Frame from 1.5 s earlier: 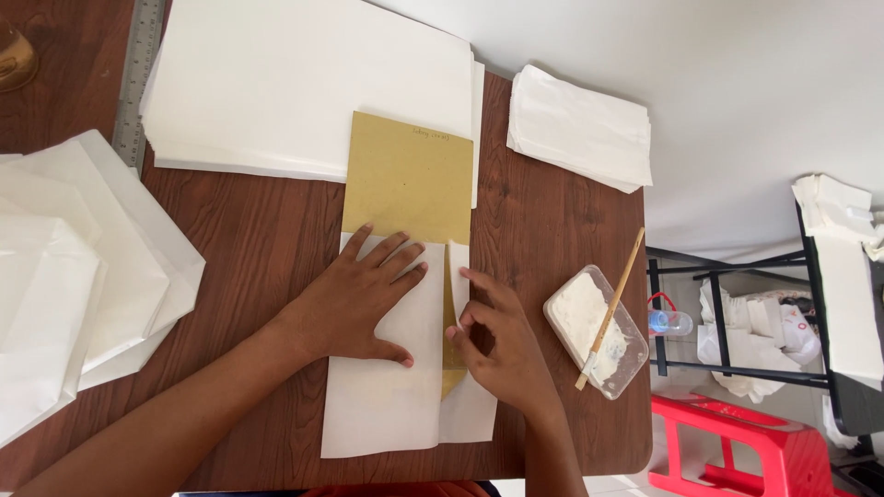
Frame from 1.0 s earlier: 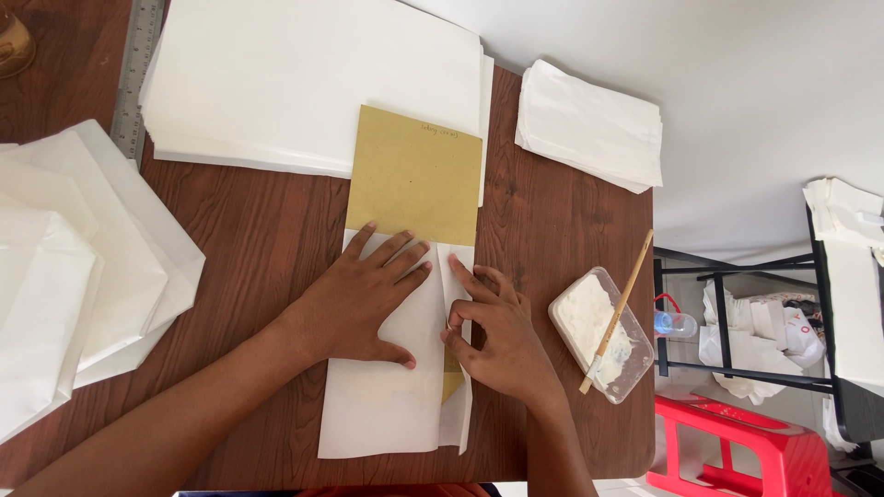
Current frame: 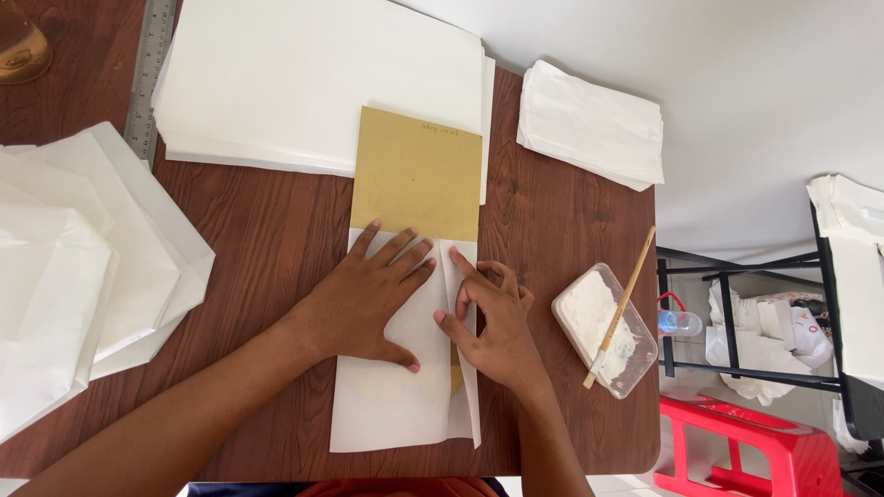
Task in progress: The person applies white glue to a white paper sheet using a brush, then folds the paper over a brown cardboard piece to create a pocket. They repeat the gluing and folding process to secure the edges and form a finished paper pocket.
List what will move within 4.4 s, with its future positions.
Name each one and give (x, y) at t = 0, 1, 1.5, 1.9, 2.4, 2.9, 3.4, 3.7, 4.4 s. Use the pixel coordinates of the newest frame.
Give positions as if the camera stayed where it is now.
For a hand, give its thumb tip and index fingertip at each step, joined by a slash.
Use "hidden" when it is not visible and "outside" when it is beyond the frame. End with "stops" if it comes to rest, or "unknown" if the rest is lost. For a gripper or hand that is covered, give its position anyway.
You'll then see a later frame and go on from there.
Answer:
left hand: (423, 374)/(431, 269) (421, 385)/(427, 262) (421, 386)/(428, 262) (421, 387)/(427, 262) (424, 385)/(429, 261) (421, 384)/(431, 269) (422, 381)/(431, 268) (425, 382)/(431, 269) (431, 308)/(429, 271)
right hand: (444, 314)/(459, 322) (459, 432)/(461, 438) (458, 432)/(448, 436) (458, 434)/(447, 436) (470, 434)/(464, 429) (469, 313)/(475, 260) (449, 316)/(443, 270) (443, 317)/(441, 271) (455, 339)/(442, 289)

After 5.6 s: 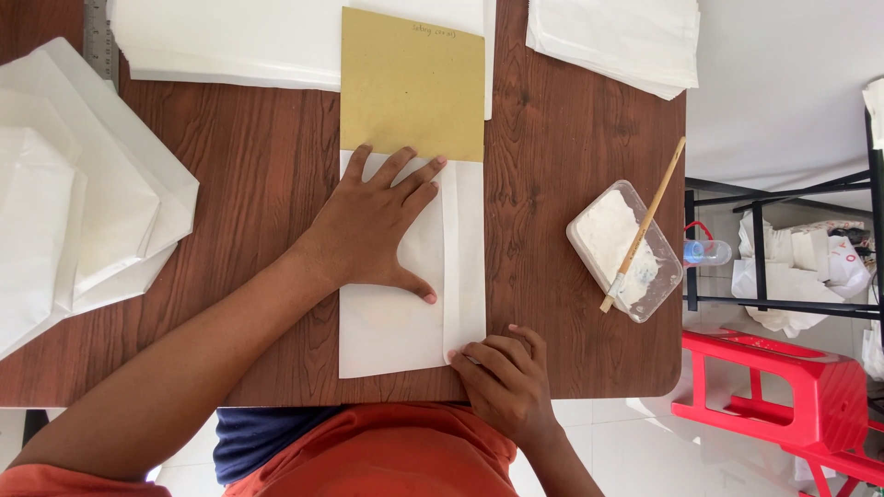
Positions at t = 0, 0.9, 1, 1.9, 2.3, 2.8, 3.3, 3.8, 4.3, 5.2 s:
white paper sheet folded into a pocket: (412, 264) (409, 265) (411, 263) (413, 269) (422, 271) (424, 270) (420, 273) (414, 297) (409, 286) (406, 265)
left hand: (435, 307)/(430, 186) (434, 308)/(452, 187) (434, 309)/(447, 183) (431, 308)/(445, 178) (446, 307)/(461, 181) (399, 371)/(428, 315) (356, 350)/(406, 316) (379, 342)/(415, 283) (408, 323)/(403, 316) (407, 260)/(400, 266)
right hand: (460, 353)/(454, 359) (467, 357)/(463, 348) (484, 300)/(470, 286) (439, 431)/(441, 350) (501, 404)/(488, 360) (515, 347)/(506, 330) (519, 350)/(509, 334) (459, 336)/(451, 325) (450, 316)/(442, 318) (428, 264)/(428, 271)

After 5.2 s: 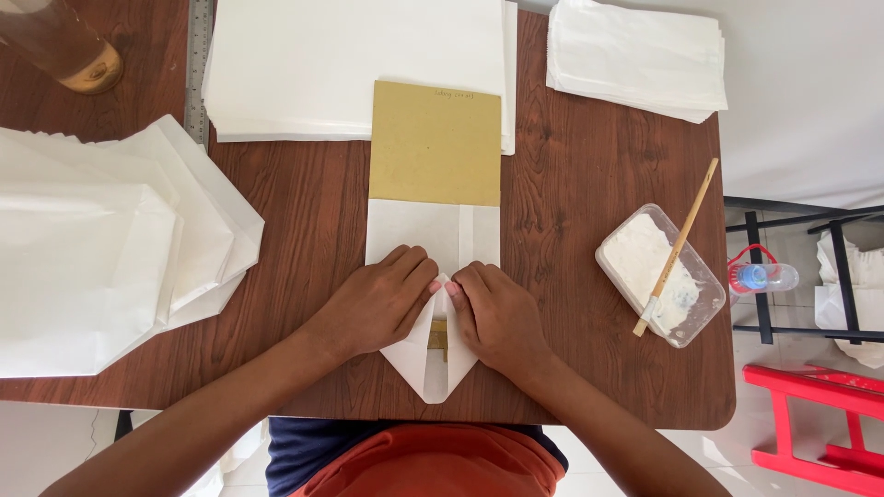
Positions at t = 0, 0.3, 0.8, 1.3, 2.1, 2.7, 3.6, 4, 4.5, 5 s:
wooden-handled glue brush: (677, 247) (677, 247) (677, 247) (677, 247) (677, 247) (677, 247) (690, 246) (845, 245) (830, 251) (817, 234)
left hand: (434, 282)/(428, 288) (425, 270)/(422, 271) (422, 259)/(419, 261) (421, 269)/(434, 264) (412, 294)/(439, 263) (415, 292)/(443, 264) (421, 296)/(448, 254) (420, 290)/(442, 252) stops
right hand: (454, 286)/(455, 293) (445, 273)/(454, 278) (445, 266)/(455, 269) (449, 296)/(445, 284) (432, 443)/(428, 363) outside/(408, 414) (706, 207)/(696, 229) (838, 228)/(811, 238) (818, 234)/(792, 243) (876, 225)/(826, 234)

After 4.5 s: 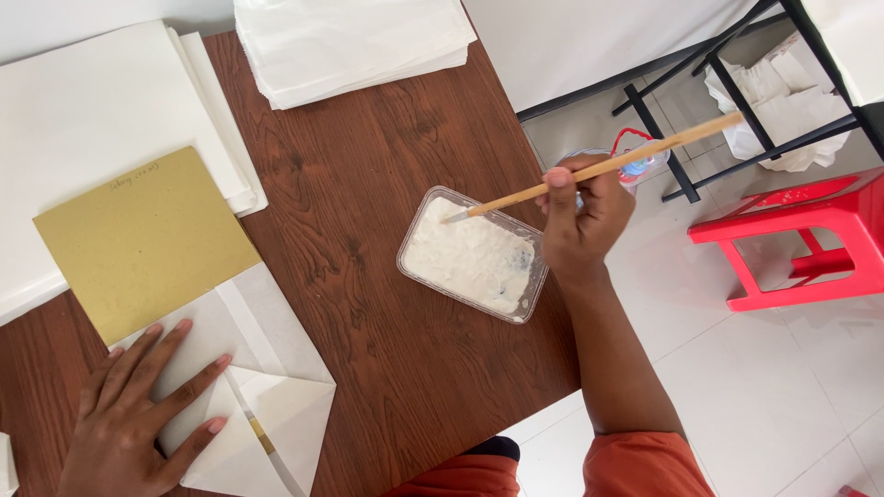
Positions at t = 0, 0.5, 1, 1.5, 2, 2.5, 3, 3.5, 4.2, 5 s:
white paper sheet folded into a pocket: (235, 387) (231, 393) (222, 410) (221, 403) (224, 404) stops
wooden-handled glue brush: (594, 170) (580, 153) (323, 253) (263, 317) (313, 430) (298, 365) (321, 387) (342, 396) (331, 349) (331, 386)
left hand: (218, 418)/(223, 360) (213, 418)/(224, 366) (199, 430)/(223, 387) (209, 455)/(222, 371) (209, 455)/(222, 371) (212, 455)/(224, 371) (212, 456)/(223, 371) (210, 457)/(224, 371) (209, 464)/(221, 370) (213, 465)/(218, 361)
right hand: (562, 166)/(555, 179) (618, 124)/(587, 149) (341, 227)/(356, 232) (264, 314)/(285, 315) (293, 446)/(321, 414) (274, 363)/(304, 360) (309, 383)/(324, 371) (324, 399)/(330, 379) (318, 347)/(325, 348) (314, 391)/(318, 367)

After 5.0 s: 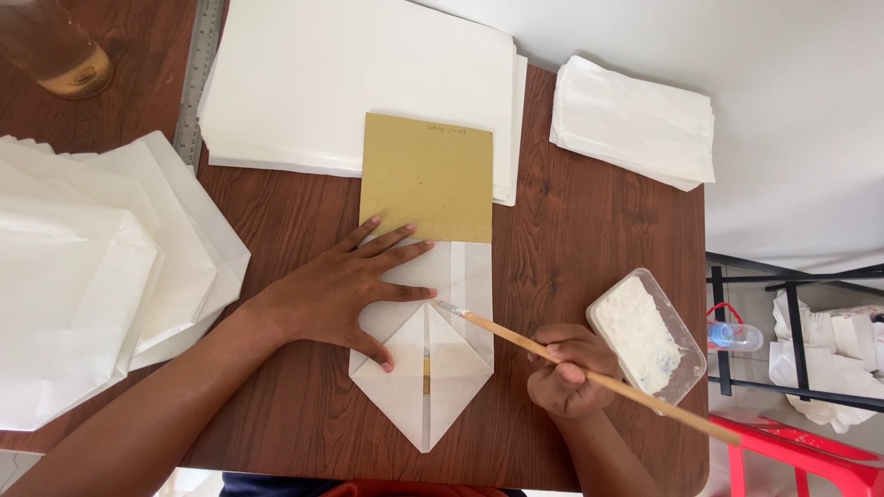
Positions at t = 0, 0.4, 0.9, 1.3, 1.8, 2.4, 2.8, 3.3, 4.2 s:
white paper sheet folded into a pocket: (423, 335) (423, 334) (423, 334) (424, 334) (425, 335) (424, 327) (400, 314) (404, 321) (425, 328)
wooden-handled glue brush: (583, 371) (594, 369) (561, 358) (562, 354) (570, 343) (691, 297) (658, 307) (646, 299) (665, 297)
left hand: (394, 372)/(435, 294) (394, 372)/(435, 294) (395, 372)/(436, 294) (396, 372)/(437, 294) (396, 371)/(437, 294) (384, 363)/(424, 304) (362, 337)/(376, 304) (372, 349)/(351, 341) (389, 343)/(377, 348)
right hand: (570, 367)/(556, 350) (584, 367)/(563, 355) (550, 354)/(537, 345) (551, 350)/(541, 344) (565, 338)/(546, 332) (741, 266)/(723, 310) (701, 280)/(721, 331) (687, 278)/(704, 323) (453, 342)/(458, 338)

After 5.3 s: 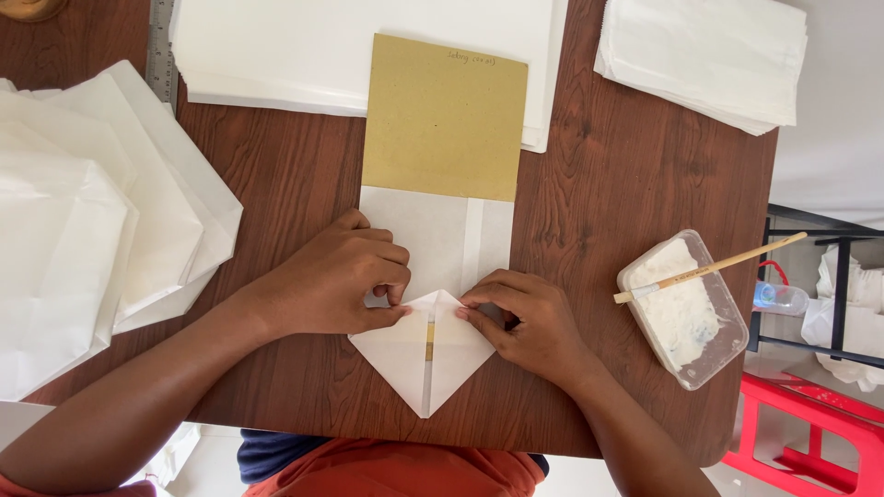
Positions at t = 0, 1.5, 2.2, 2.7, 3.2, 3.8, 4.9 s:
left hand: (399, 307)/(382, 312) (385, 317)/(385, 318) (383, 316)/(380, 320) (403, 325)/(388, 317) (406, 333)/(388, 315) (408, 334)/(387, 317) (401, 332)/(385, 325)
right hand: (466, 305)/(460, 304) (437, 343)/(442, 355) (429, 375)/(441, 367) (432, 369)/(435, 359) (458, 318)/(456, 280) (440, 347)/(441, 362) (477, 329)/(461, 337)

